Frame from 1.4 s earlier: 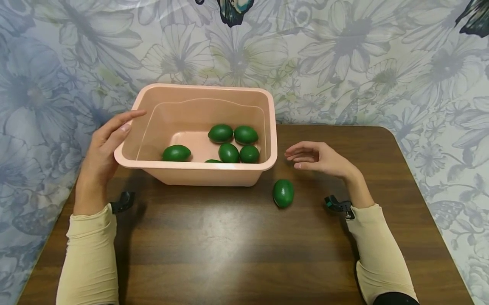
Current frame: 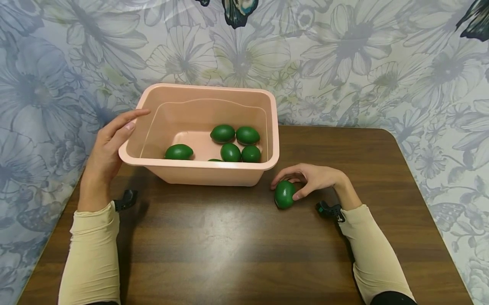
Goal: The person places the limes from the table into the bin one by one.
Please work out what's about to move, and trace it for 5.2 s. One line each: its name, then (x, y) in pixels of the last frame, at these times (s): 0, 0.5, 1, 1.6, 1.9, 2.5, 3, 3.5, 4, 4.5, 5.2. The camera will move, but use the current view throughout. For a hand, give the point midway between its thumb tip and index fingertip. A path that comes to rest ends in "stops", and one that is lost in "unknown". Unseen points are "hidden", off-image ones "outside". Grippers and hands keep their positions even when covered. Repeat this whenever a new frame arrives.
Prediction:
green lime: (285, 195) (280, 190) (283, 192) (283, 183) (286, 167) (299, 139) (317, 119) (316, 103) (294, 91) (277, 89) (256, 104)
right hand: (277, 191) (275, 184) (276, 189) (277, 181) (279, 166) (294, 139) (314, 118) (312, 103) (290, 91) (273, 88) (257, 93)

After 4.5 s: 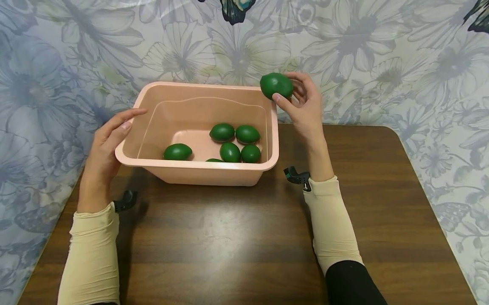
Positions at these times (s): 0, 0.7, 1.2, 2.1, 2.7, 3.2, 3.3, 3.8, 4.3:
green lime: (277, 86) (255, 102) (237, 140) stops
right hand: (273, 86) (255, 91) (256, 93) (288, 99) (317, 106) (308, 114) stops

